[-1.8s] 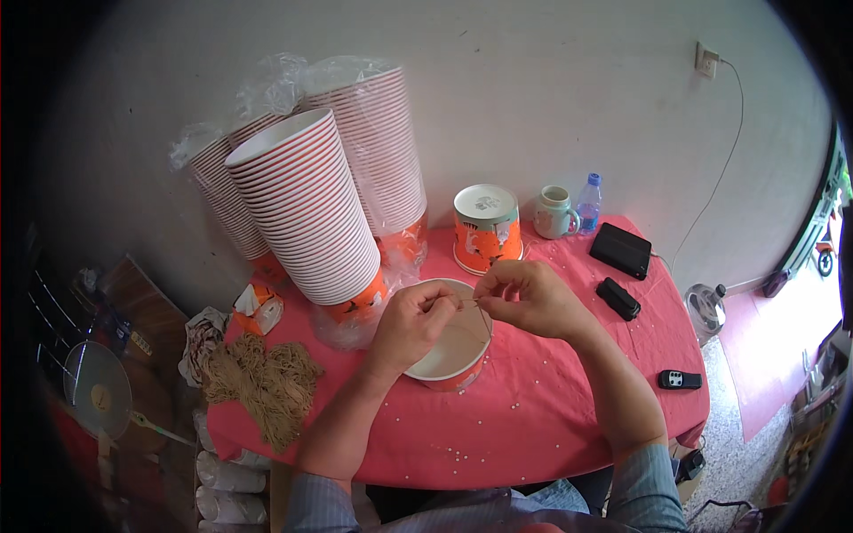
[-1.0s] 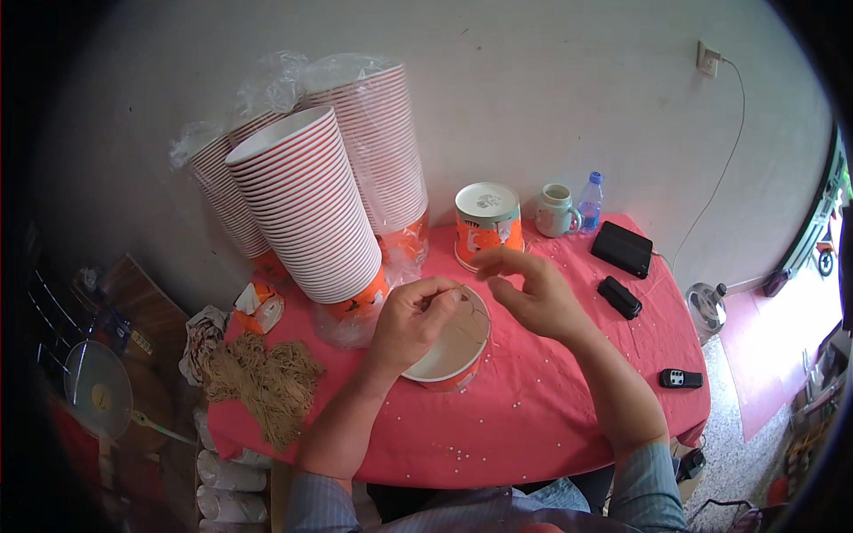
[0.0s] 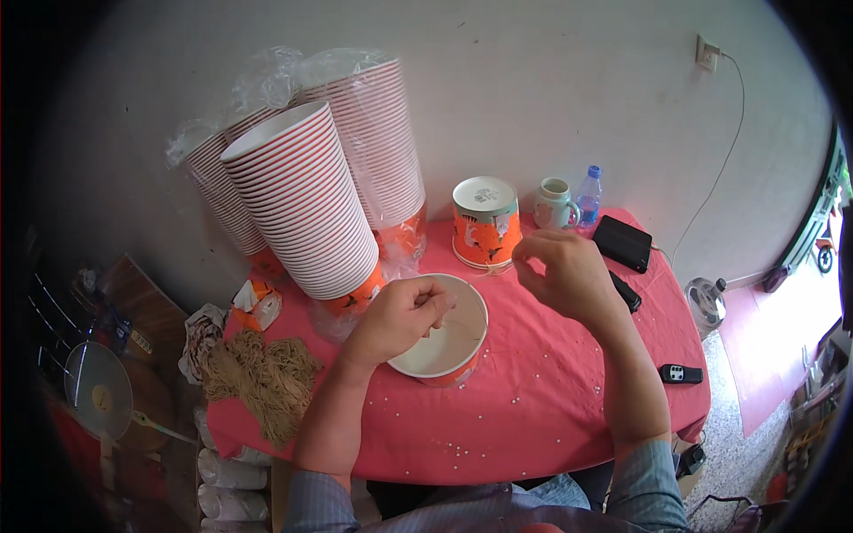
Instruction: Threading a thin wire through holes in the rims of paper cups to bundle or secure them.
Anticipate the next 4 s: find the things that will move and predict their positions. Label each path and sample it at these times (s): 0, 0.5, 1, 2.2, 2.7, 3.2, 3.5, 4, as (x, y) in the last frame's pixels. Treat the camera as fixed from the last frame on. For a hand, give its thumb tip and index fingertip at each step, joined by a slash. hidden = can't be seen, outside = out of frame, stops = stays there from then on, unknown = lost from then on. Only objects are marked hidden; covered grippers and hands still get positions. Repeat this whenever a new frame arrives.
thin piece of twine: (454, 313) (482, 316) (480, 310) (475, 305) stops
left hand: (452, 300)/(451, 307) (476, 311)/(480, 310) (479, 314)/(482, 311) (466, 304)/(476, 310) (453, 289)/(462, 304) (453, 301)/(461, 318) (460, 304)/(464, 322) (461, 305)/(467, 329)
right hand: (526, 266)/(527, 259) (501, 320)/(495, 311) (488, 307)/(490, 299) (480, 296)/(477, 288) (484, 297)/(480, 294) (483, 290)/(481, 288) (483, 293)/(479, 293) (477, 292)/(470, 297)

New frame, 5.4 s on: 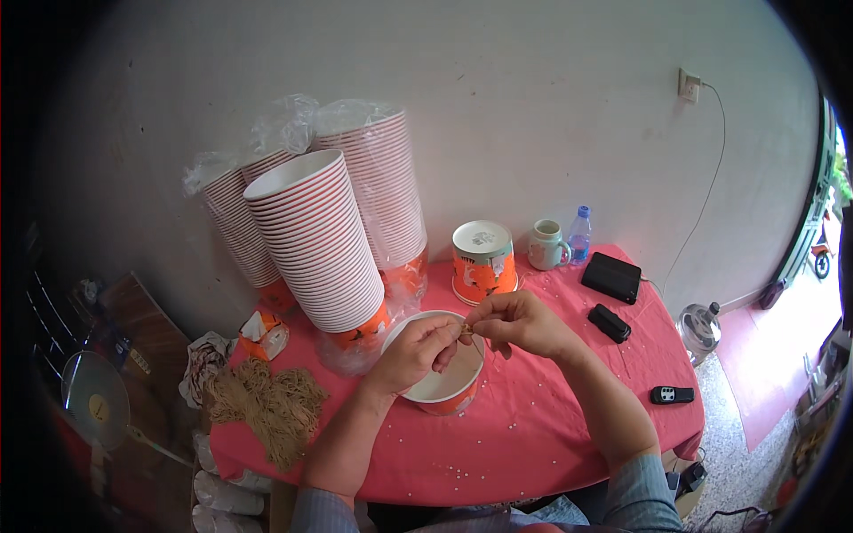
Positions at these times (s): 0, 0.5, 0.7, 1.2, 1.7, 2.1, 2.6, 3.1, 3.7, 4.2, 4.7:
orange paper bucket with white inside: (435, 362) (435, 362) (435, 362) (435, 362) (435, 362) (435, 362) (435, 362) (435, 362) (439, 351) (445, 340) (436, 345)
thin piece of twine: (469, 334) (471, 333) (471, 334) (472, 337) (471, 331) (471, 331) (473, 332) (476, 331) (506, 314) (543, 281) (552, 307)
left hand: (458, 326)/(469, 345) (457, 325)/(469, 342) (456, 323)/(468, 341) (459, 326)/(471, 342) (454, 321)/(468, 331) (451, 318)/(464, 324) (447, 313)/(461, 321) (447, 312)/(460, 321) (450, 340)/(451, 340) (490, 362)/(487, 337) (485, 361)/(479, 325)
right hand: (478, 327)/(469, 328) (480, 317)/(475, 322) (480, 321)/(477, 325) (477, 325)/(475, 330) (479, 326)/(478, 329) (483, 337)/(479, 336) (489, 342)/(485, 339) (488, 334)/(486, 338) (576, 256)/(575, 261) (614, 224)/(602, 228) (658, 256)/(640, 246)

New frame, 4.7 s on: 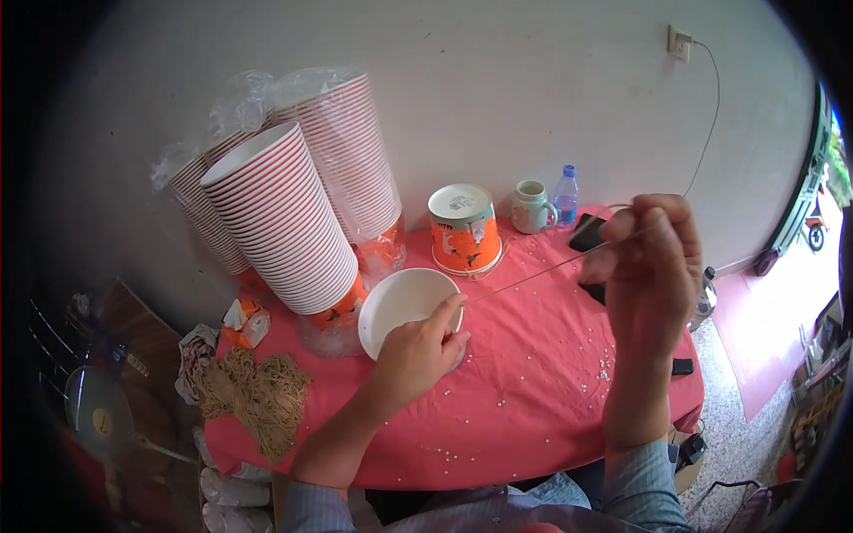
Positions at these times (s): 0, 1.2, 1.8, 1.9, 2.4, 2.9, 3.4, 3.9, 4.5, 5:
orange paper bucket with white inside: (412, 321) (427, 310) (453, 313) (460, 319) (455, 309) (455, 309) (455, 309) (455, 309) (470, 317) (471, 318)
thin piece of twine: (533, 277) (446, 304) (463, 347) (463, 347) (433, 336) (421, 343) (416, 339) (442, 321) (456, 358) (453, 363)
left hand: (468, 335)/(459, 296) (387, 328)/(393, 308) (424, 357)/(417, 322) (432, 363)/(425, 327) (424, 345)/(424, 335) (417, 347)/(420, 345) (415, 345)/(421, 342) (436, 347)/(423, 317) (434, 366)/(428, 342) (432, 365)/(426, 343)
right hand: (659, 217)/(637, 204) (465, 286)/(461, 270) (452, 333)/(445, 332) (456, 331)/(448, 330) (451, 331)/(441, 326) (429, 350)/(420, 332) (428, 340)/(422, 333) (447, 313)/(448, 317) (446, 338)/(448, 336) (442, 342)/(445, 342)

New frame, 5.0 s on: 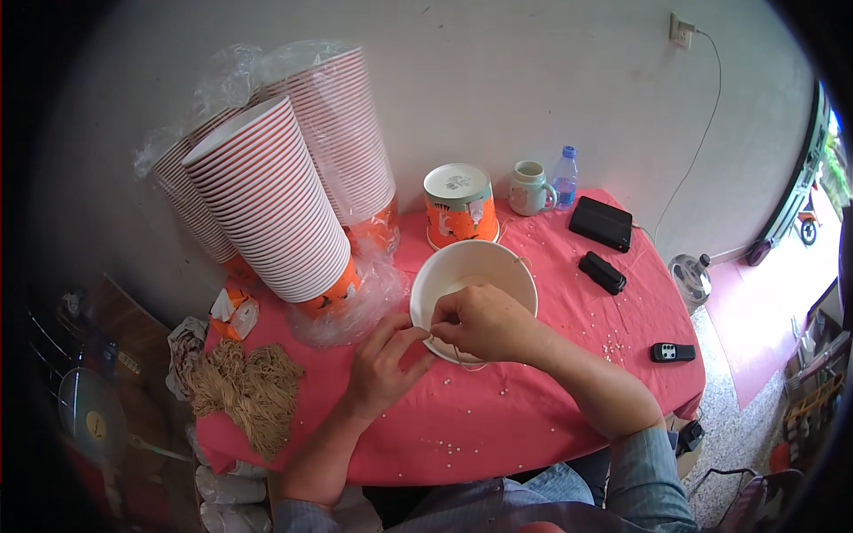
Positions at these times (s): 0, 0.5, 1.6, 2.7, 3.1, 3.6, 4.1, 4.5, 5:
orange paper bucket with white inside: (473, 302) (473, 302) (469, 293) (469, 293) (469, 293) (465, 296) (473, 314) (470, 321) (469, 322)
thin piece of twine: (453, 352) (451, 351) (415, 333) (416, 322) (411, 329) (437, 307) (466, 360) (459, 369) (453, 369)
left hand: (430, 354)/(424, 331) (430, 354)/(424, 332) (407, 331)/(413, 343) (380, 322)/(397, 352) (399, 330)/(413, 339) (426, 333)/(418, 314) (421, 363)/(424, 339) (425, 377)/(421, 352) (426, 378)/(420, 352)
right hand: (441, 330)/(444, 329) (445, 334)/(444, 331) (427, 337)/(417, 323) (429, 323)/(423, 318) (429, 332)/(422, 326) (441, 301)/(441, 308) (457, 344)/(453, 346) (451, 359)/(451, 358) (447, 365)/(448, 363)

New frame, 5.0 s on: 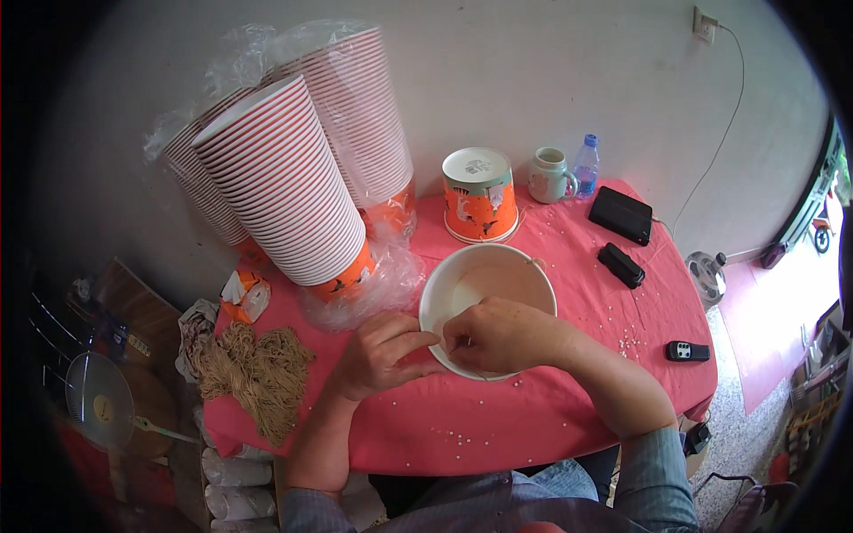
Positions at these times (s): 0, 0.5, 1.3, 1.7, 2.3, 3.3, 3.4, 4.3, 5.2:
orange paper bucket with white inside: (488, 312) (503, 291) (498, 294) (487, 304) stops
thin piece of twine: (467, 358) (483, 339) (480, 343) (467, 327) (478, 296) (438, 295) (443, 299) (469, 292) (466, 278)
left hand: (439, 367)/(434, 340) (460, 345)/(444, 311) (447, 336)/(449, 324) (444, 333)/(441, 319) (398, 304)/(397, 302) (437, 276)/(440, 271) (437, 286)/(437, 283) (463, 300)/(463, 304) (449, 279)/(451, 285)
right hand: (461, 354)/(462, 353) (474, 326)/(472, 324) (468, 325)/(466, 323) (468, 323)/(466, 324) (499, 289)/(498, 289) (448, 283)/(450, 290) (455, 274)/(455, 283) (477, 275)/(461, 261) (479, 271)/(476, 269)

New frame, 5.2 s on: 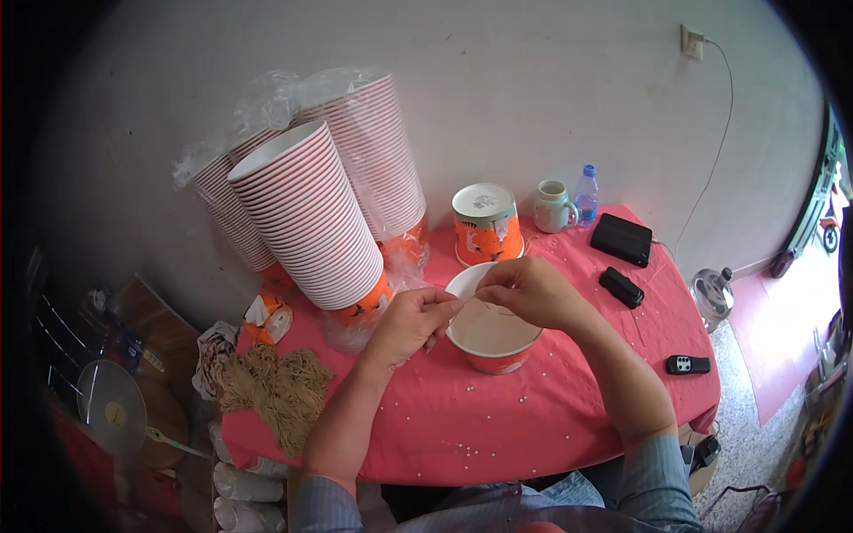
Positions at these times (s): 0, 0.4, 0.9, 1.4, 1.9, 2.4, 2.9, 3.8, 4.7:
thin piece of twine: (473, 302) (461, 290) (461, 304) (467, 300) (461, 310) (462, 306) (459, 309) (464, 305) (466, 304)
right hand: (485, 296)/(482, 295) (489, 279)/(490, 277) (477, 310)/(479, 307) (486, 301)/(487, 291) (480, 323)/(473, 313) (474, 304)/(468, 294) (468, 304)/(470, 307) (473, 304)/(477, 298) (481, 291)/(483, 287)

